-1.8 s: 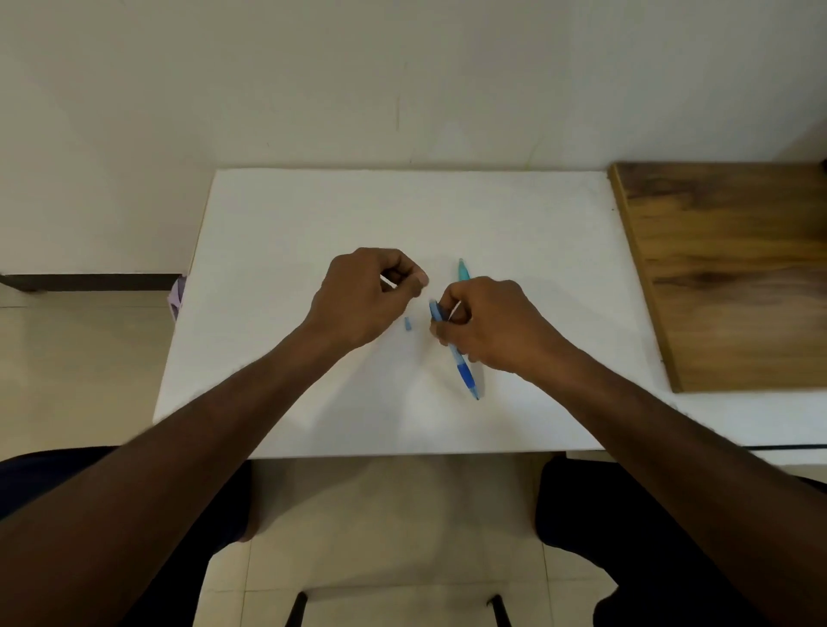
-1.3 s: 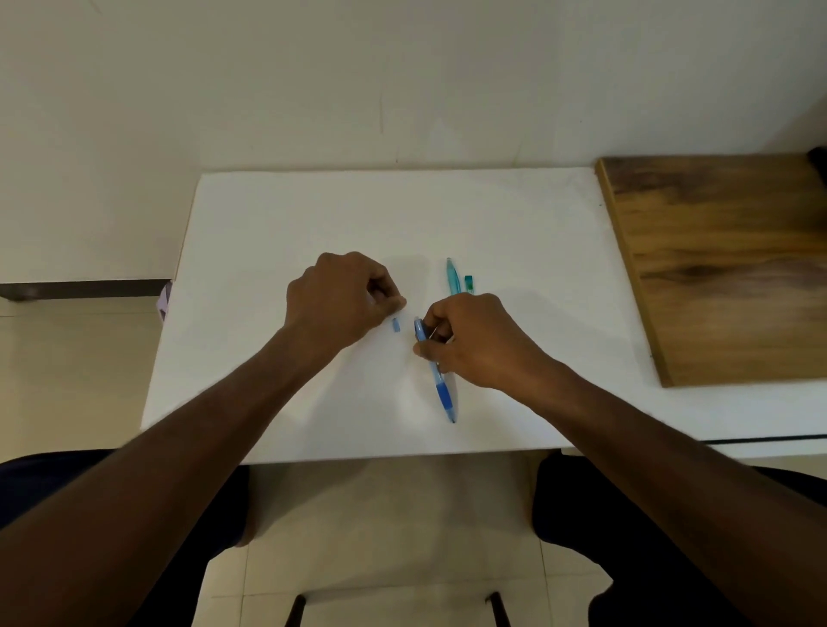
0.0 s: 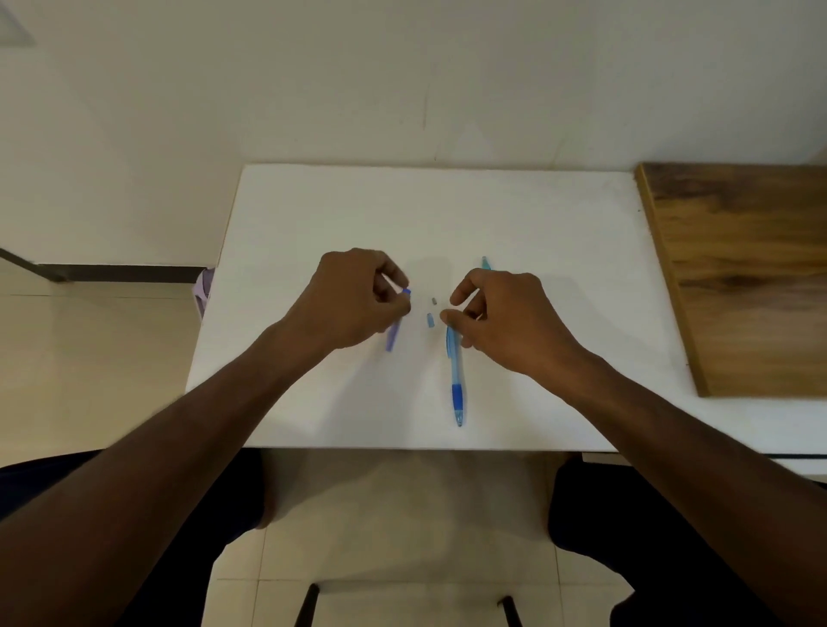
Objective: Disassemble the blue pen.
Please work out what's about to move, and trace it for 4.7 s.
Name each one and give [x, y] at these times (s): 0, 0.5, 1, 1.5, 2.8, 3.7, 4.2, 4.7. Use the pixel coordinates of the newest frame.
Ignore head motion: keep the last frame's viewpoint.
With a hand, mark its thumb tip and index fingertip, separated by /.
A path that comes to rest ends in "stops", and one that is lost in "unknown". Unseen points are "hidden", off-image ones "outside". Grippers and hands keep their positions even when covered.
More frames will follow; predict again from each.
translucent purple lead case: [395, 324] [437, 296] [434, 302] [442, 285] [444, 275] [487, 232] [486, 238] [468, 254]
bright blue lead case cap: [406, 293] [432, 267] [418, 294] [407, 316] stops
left hand: [405, 297]/[400, 293] [423, 265]/[427, 268] [388, 310]/[388, 312] [424, 328]/[395, 317] [324, 192]/[450, 193] [405, 218]/[422, 225] [407, 214]/[415, 220] [400, 199]/[408, 209]
right hand: [438, 313]/[456, 304] [437, 287]/[437, 289] [426, 295]/[443, 303] [432, 280]/[447, 280] [422, 283]/[427, 264] [470, 229]/[472, 216] [470, 237]/[469, 225] [460, 256]/[458, 241]

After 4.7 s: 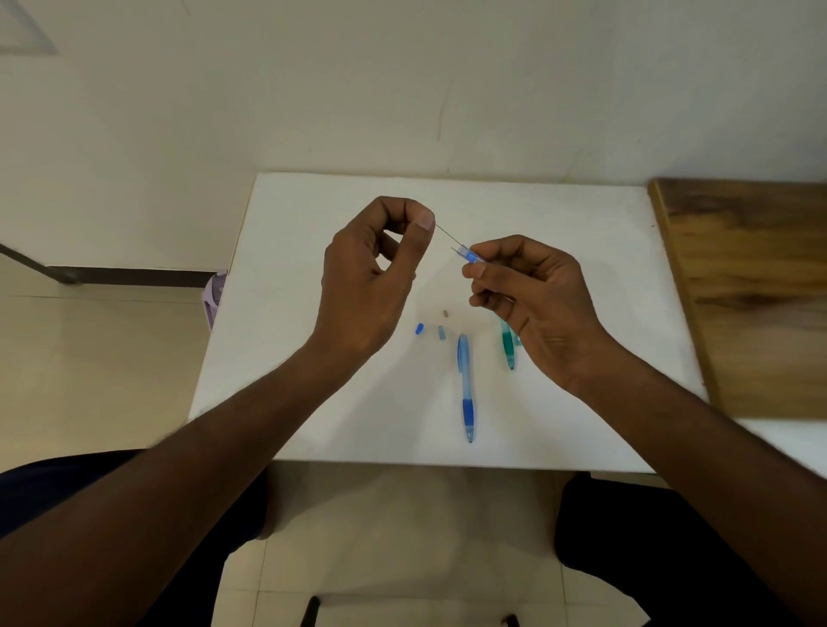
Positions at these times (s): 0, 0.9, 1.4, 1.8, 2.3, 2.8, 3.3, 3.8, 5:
blue mechanical pencil: [467, 387] [467, 387] [467, 387] [467, 387] [467, 387] [467, 387] [474, 385] [485, 383] [467, 350]
translucent purple lead case: [486, 269] [474, 285] [467, 294] [442, 287] [428, 374] [441, 365] stops
thin pencil lead: [447, 234] [420, 337] [416, 348] [427, 340] [388, 322] [405, 310] [428, 295] [432, 298] [434, 282]
left hand: [418, 213]/[426, 223] [421, 295]/[418, 314] [426, 312]/[418, 322] [435, 308]/[434, 309] [398, 285]/[390, 295] [407, 272]/[402, 285] [417, 251]/[420, 266] [417, 253]/[422, 272] [414, 243]/[420, 255]
right hand: [477, 270]/[475, 256] [471, 278]/[475, 274] [467, 284]/[474, 283] [446, 272]/[454, 277] [413, 341]/[433, 344] [456, 333]/[490, 341] [460, 338]/[491, 346] [458, 340]/[490, 347] [444, 320]/[457, 311]

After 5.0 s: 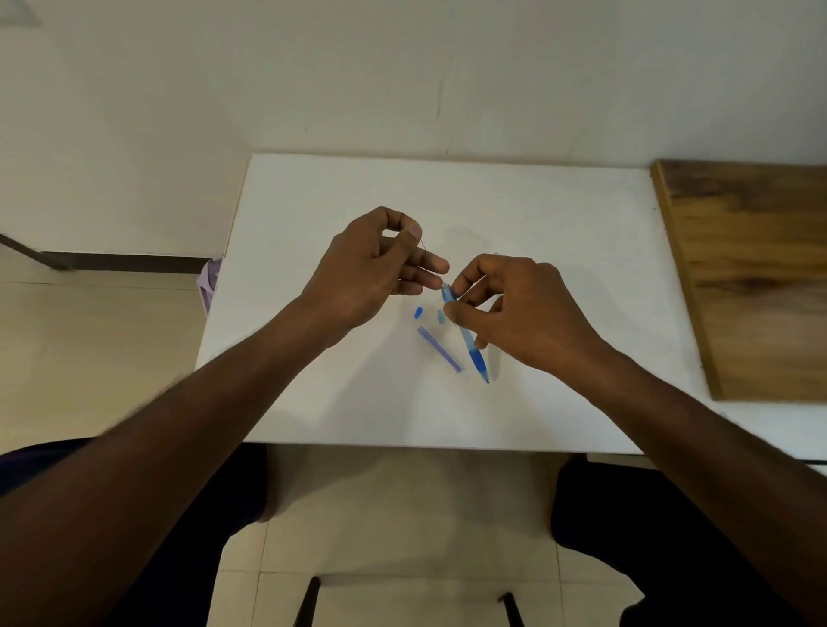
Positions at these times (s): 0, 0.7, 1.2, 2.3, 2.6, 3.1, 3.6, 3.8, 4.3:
blue mechanical pencil: [465, 334] [467, 327] [470, 314] [515, 292] [506, 297] [504, 298] [518, 297] [521, 294] [525, 276]
tiny gray pencil eraser: [444, 298] [444, 298] [444, 298] hidden hidden [481, 239] [486, 243] hidden hidden
left hand: [412, 225]/[418, 237] [429, 246]/[431, 253] [443, 256]/[447, 258] [447, 290]/[436, 288] [453, 243]/[452, 251] [473, 224]/[479, 227] [482, 228]/[484, 236] stops
right hand: [442, 303]/[455, 294] [444, 293]/[460, 288] [449, 281]/[466, 275] [494, 250]/[511, 249] [486, 257]/[503, 257] [482, 253]/[494, 256] [487, 254]/[499, 258] [486, 251]/[496, 253] [496, 250]/[500, 245]

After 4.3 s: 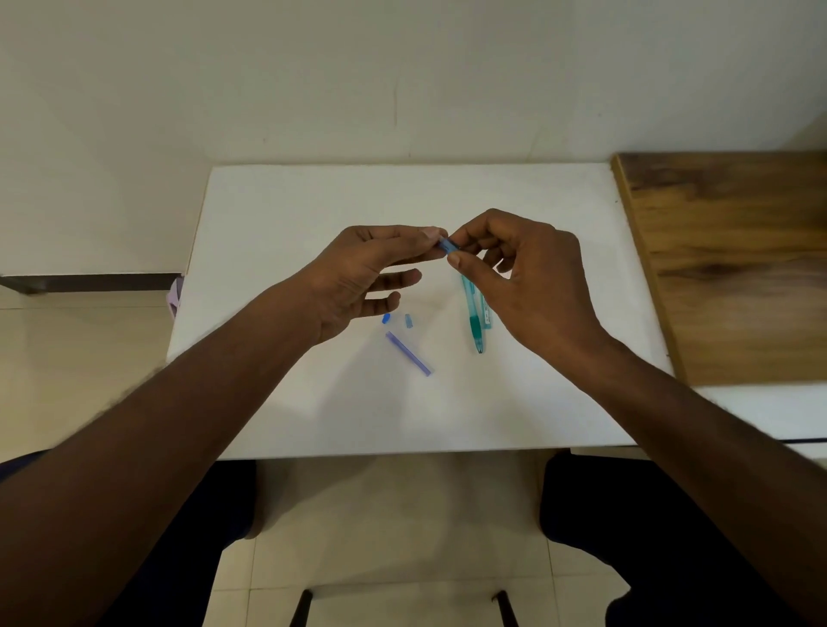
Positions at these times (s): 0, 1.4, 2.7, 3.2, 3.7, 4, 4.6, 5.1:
blue mechanical pencil: [478, 277] [476, 260] [467, 275] [461, 286] [481, 285] [481, 275] [441, 272] [428, 309]
pale blue pencil end cap: [408, 321] hidden hidden [435, 220] [441, 227] [439, 236] [402, 216] [409, 261]
tiny gray pencil eraser: hidden [481, 196] hidden [450, 222] hidden hidden hidden hidden
left hand: [434, 233]/[442, 242] [423, 309]/[416, 293] [429, 221]/[432, 219] [425, 206]/[428, 208] [432, 218]/[435, 216] [431, 224]/[435, 221] [395, 244]/[400, 198] [375, 314]/[393, 309]
right hand: [452, 252]/[456, 247] [482, 217]/[485, 195] [468, 220]/[472, 205] [448, 241]/[465, 223] [448, 241]/[454, 239] [447, 246]/[454, 243] [413, 230]/[424, 229] [407, 274]/[425, 266]

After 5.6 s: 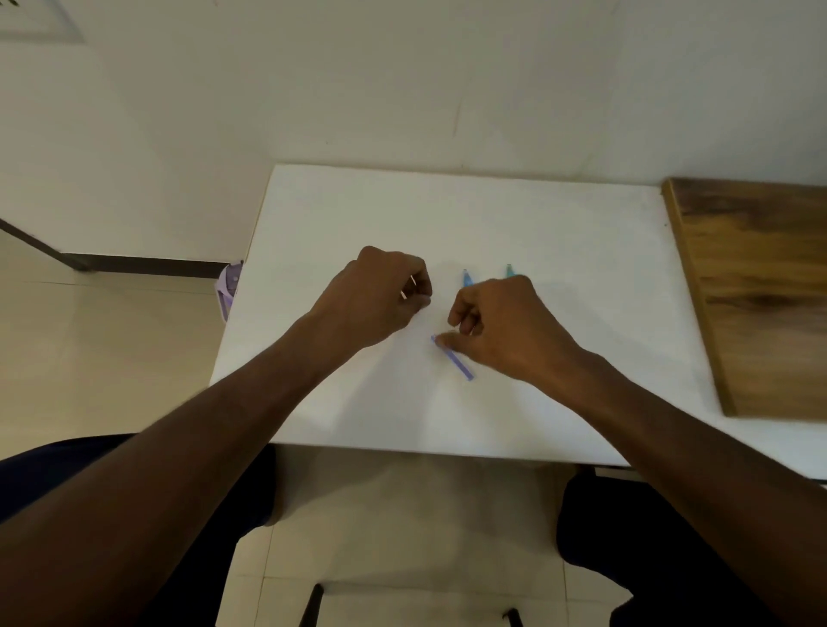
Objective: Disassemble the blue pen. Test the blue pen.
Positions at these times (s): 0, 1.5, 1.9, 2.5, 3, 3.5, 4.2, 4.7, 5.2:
blue mechanical pencil: [474, 315] [474, 315] [474, 315] [474, 315] [483, 312] [525, 242] [503, 249] [506, 258] [513, 256]
translucent purple lead case: [454, 358] [467, 301] [446, 315] [461, 304] stops
bright blue lead case cap: hidden [460, 268] [442, 284] [453, 280] stops
pale blue pencil end cap: [467, 274] [467, 274] [467, 274] [467, 274] [470, 263] [559, 166] hidden hidden hidden
left hand: [425, 299]/[423, 298] [455, 272]/[460, 263] [439, 289]/[434, 281] [448, 348]/[435, 279] [461, 338]/[445, 262] [449, 336]/[410, 257] stops
right hand: [434, 339]/[454, 323] [461, 289]/[465, 289] [493, 282]/[498, 281] [465, 292]/[479, 277] [467, 292]/[481, 286] [552, 151]/[550, 226] [517, 171]/[531, 233] [524, 180]/[534, 238] [536, 182]/[545, 238]

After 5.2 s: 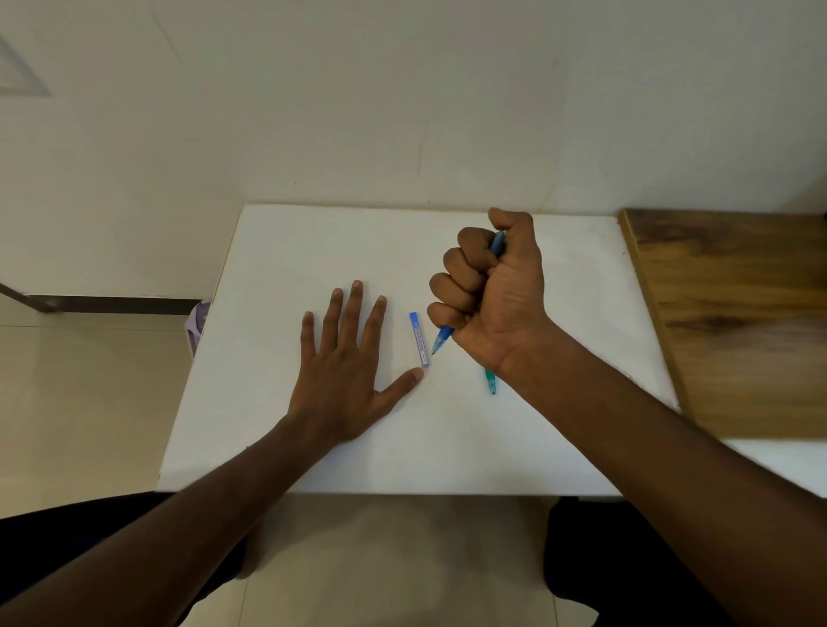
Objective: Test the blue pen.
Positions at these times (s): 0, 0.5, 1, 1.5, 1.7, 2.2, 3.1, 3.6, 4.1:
blue mechanical pencil: [468, 293] [464, 295] [461, 296] [463, 296] [463, 295] [462, 294] [468, 290] [465, 285] [451, 276]
pale blue pencil end cap: hidden hidden hidden hidden hidden hidden [502, 221] [474, 219] hidden
left hand: [418, 366]/[380, 296] [417, 366]/[379, 296] [418, 365]/[379, 294] [417, 366]/[379, 295] [418, 366]/[379, 295] [417, 365]/[379, 294] [418, 367]/[380, 295] [417, 367]/[379, 295] [367, 293]/[413, 307]
right hand: [489, 221]/[498, 275] [481, 221]/[493, 276] [478, 217]/[488, 277] [482, 220]/[492, 276] [486, 221]/[495, 276] [484, 219]/[491, 273] [492, 217]/[496, 272] [472, 234]/[464, 250] [461, 224]/[440, 227]

